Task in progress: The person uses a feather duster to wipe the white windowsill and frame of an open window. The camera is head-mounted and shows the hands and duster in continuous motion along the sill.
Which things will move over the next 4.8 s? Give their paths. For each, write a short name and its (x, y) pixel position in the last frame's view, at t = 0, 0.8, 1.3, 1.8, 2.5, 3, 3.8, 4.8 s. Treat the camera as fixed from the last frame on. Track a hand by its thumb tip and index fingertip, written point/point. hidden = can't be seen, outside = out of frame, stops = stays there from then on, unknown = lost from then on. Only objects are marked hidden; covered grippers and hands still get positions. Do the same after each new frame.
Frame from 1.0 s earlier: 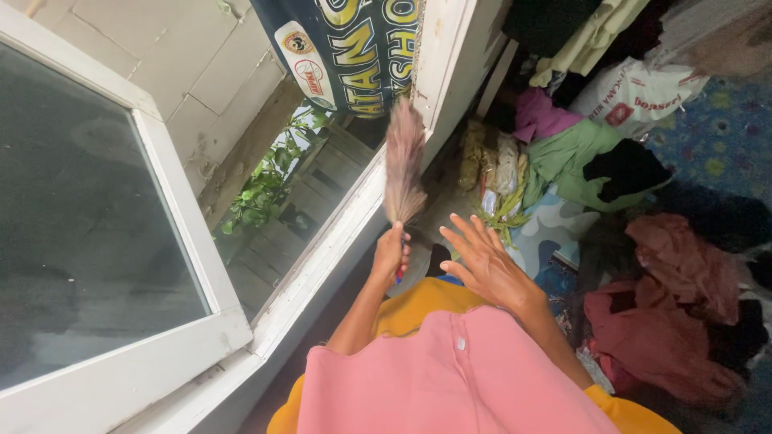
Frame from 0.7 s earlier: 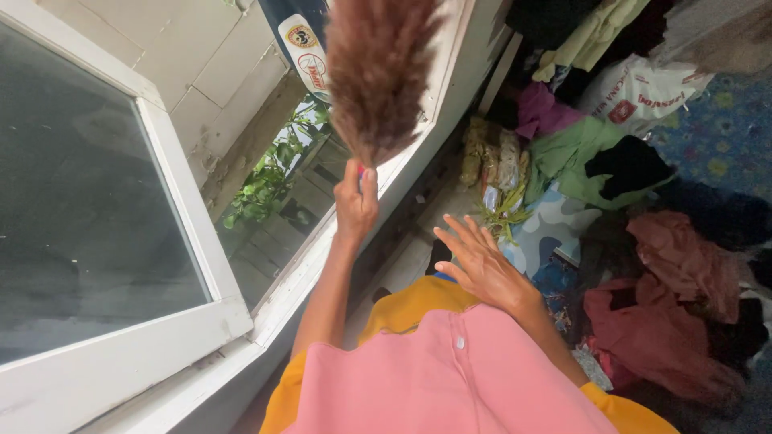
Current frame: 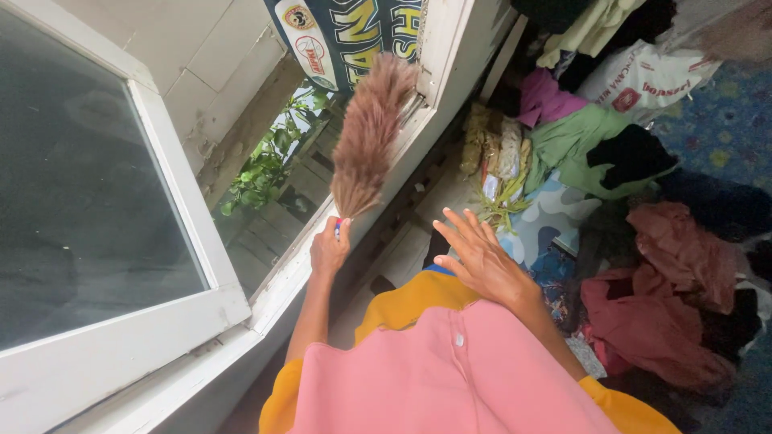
brown feather duster: (368, 142) (313, 194) (328, 223) (343, 193) (386, 180) (359, 147) (404, 134) (381, 144)
left hand: (348, 220)/(342, 227) (304, 265)/(297, 273) (305, 291)/(296, 302) (322, 256)/(312, 265) (355, 234)/(343, 242) (350, 193)/(347, 202) (392, 188)/(400, 203) (351, 212)/(341, 218)
right hand: (437, 262)/(434, 226) (417, 270)/(410, 236) (399, 284)/(391, 248) (415, 291)/(408, 254) (436, 273)/(447, 225) (468, 239)/(483, 189) (489, 232)/(503, 185) (476, 234)/(487, 189)

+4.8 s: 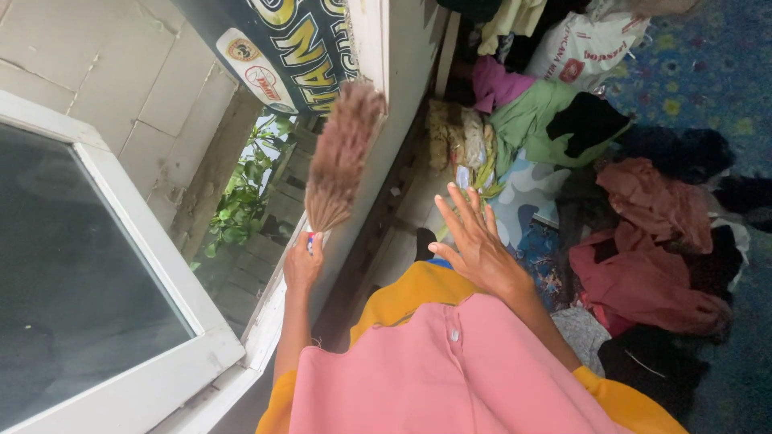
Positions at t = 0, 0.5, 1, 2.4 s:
brown feather duster: (340, 163) (339, 167) (274, 243) (183, 264)
left hand: (320, 234)/(313, 240) (327, 225)/(321, 232) (291, 291)/(287, 301) (253, 357)/(258, 355)
right hand: (432, 245)/(437, 200) (423, 254)/(425, 209) (404, 264)/(399, 219) (362, 277)/(336, 239)

